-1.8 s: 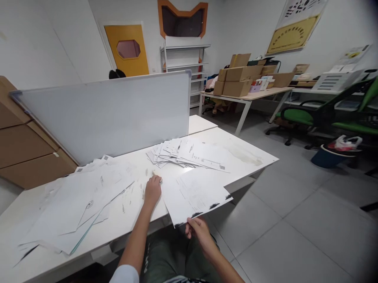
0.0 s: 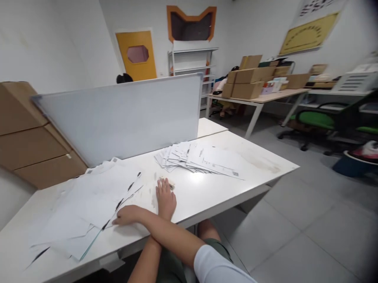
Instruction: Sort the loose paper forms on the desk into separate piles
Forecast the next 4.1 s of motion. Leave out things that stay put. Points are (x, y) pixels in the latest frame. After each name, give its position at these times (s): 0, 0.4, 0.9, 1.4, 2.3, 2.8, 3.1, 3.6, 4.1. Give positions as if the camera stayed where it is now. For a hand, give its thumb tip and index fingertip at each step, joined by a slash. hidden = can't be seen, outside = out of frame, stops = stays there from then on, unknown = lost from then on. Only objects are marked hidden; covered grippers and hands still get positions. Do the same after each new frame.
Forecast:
printed forms with QR codes: (216, 160) (216, 160) (219, 159) (206, 155) (206, 196) (211, 201) (210, 201) (202, 206) (207, 205)
left hand: (171, 192)/(168, 178) (171, 190)/(171, 178) (170, 191)/(170, 178) (170, 191)/(170, 178) (184, 205)/(188, 196) (194, 222)/(189, 199) (190, 214)/(186, 197) (179, 210)/(184, 205) (175, 208)/(183, 204)
right hand: (151, 188)/(146, 186) (189, 166)/(191, 161) (204, 165)/(212, 159) (218, 168)/(215, 162) (215, 213)/(207, 200) (244, 201)/(241, 195) (221, 207)/(216, 202) (196, 229)/(189, 245) (196, 225)/(191, 231)

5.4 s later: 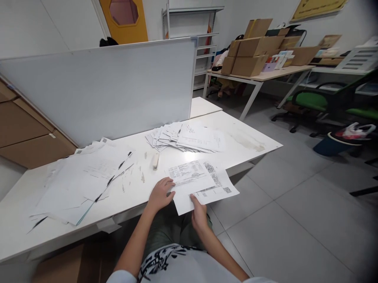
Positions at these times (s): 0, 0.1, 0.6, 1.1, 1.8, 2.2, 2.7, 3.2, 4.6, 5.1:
printed forms with QR codes: (199, 183) (198, 183) (200, 183) (193, 185) (190, 186) (194, 187) (199, 183) (195, 177) (233, 161) (150, 171)
small cream stapler: (155, 160) (155, 160) (155, 160) (154, 162) (157, 168) (160, 170) (165, 170) (166, 170) (167, 174) (162, 173)
left hand: (173, 192)/(176, 185) (173, 192)/(176, 185) (172, 192)/(176, 185) (151, 168)/(155, 161) (158, 171)/(159, 166) (158, 170)/(162, 167) (160, 177)/(166, 169) (159, 177)/(167, 169) (164, 181)/(171, 173) (161, 180)/(167, 173)
right hand: (191, 194)/(196, 187) (191, 193)/(196, 187) (191, 191)/(194, 186) (186, 196)/(191, 189) (183, 200)/(188, 192) (189, 200)/(192, 195) (194, 199)/(196, 196) (196, 193)/(198, 188) (213, 180)/(217, 178) unknown

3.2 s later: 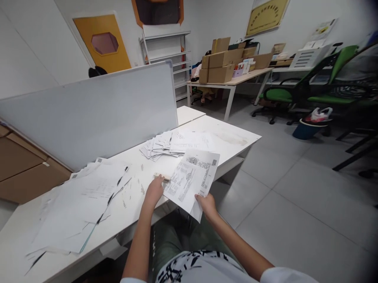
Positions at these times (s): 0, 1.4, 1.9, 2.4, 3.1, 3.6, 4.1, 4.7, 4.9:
printed forms with QR codes: (192, 181) (219, 159) (148, 182) (88, 201) (91, 195) stops
white sheets with handwriting: (191, 141) (191, 141) (191, 141) (191, 141) (191, 141) (189, 146) (192, 177) (192, 178) (195, 179)
left hand: (158, 187)/(165, 178) (164, 189)/(169, 180) (160, 190)/(165, 181) (159, 190)/(164, 180) (159, 189)/(164, 176) (158, 187)/(163, 175) (160, 185)/(162, 175) (176, 194)/(180, 185) (177, 193)/(180, 184)
right hand: (196, 195)/(197, 191) (208, 180)/(212, 178) unknown

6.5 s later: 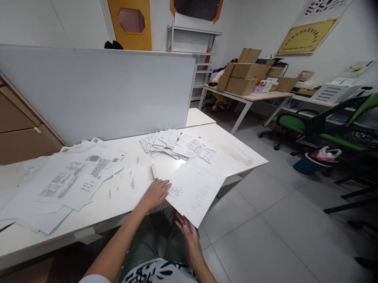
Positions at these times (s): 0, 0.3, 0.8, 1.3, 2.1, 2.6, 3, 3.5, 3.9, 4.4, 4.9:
white sheets with handwriting: (195, 189) (193, 187) (193, 185) (190, 193) (186, 189) (188, 199) (87, 169) (68, 178) (63, 183) stops
left hand: (168, 192)/(172, 185) (168, 192)/(172, 182) (168, 197)/(173, 187) (151, 179)/(155, 170) (156, 183)/(162, 174) (157, 184)/(159, 171) unknown
right hand: (187, 221)/(184, 210) (174, 208)/(173, 204) (181, 198)/(175, 199) (174, 201)/(167, 208) (166, 195)/(155, 202) (170, 195)/(160, 201) (81, 202)/(66, 228) (78, 190)/(73, 197) (120, 175)/(115, 175) (190, 153)/(198, 150) (195, 153)/(195, 153)

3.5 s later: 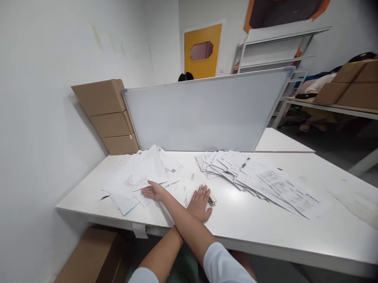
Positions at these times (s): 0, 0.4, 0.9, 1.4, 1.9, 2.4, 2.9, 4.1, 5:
small form with blank back: (288, 191) (288, 191) (294, 191) (292, 188) (291, 187) (288, 187) (250, 184) (289, 241) (286, 236)
left hand: (210, 210)/(209, 190) (208, 202)/(208, 185) (207, 200)/(209, 184) (208, 200)/(210, 184) (207, 200)/(209, 185) (207, 200)/(209, 185) (208, 200)/(210, 185) (226, 241)/(236, 234) (228, 236)/(240, 233)
right hand: (146, 182)/(143, 187) (181, 183)/(176, 181) (264, 183)/(278, 181) (275, 186)/(273, 185) (260, 186)/(276, 183) (270, 187)/(272, 183) (270, 209)/(264, 203) (319, 279)/(308, 261) (319, 266)/(300, 243)

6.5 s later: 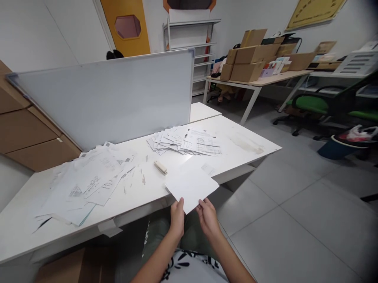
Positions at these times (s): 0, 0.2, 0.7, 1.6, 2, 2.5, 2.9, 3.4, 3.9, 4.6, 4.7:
small form with blank back: (191, 186) (191, 188) (189, 190) (177, 178) (172, 175) (170, 173) (170, 171) stops
left hand: (185, 196)/(187, 196) (184, 197)/(183, 194) (184, 206)/(182, 195) (159, 184)/(152, 175) (163, 162)/(162, 155) (162, 158)/(162, 155) stops
right hand: (198, 198)/(198, 194) (198, 199)/(197, 195) (198, 199)/(197, 197) (178, 184)/(180, 178) (172, 179)/(173, 175) (173, 171)/(170, 169) (175, 169)/(170, 167) (177, 167)/(171, 166) (176, 170)/(172, 168) (174, 169)/(169, 167) (174, 169)/(169, 167)

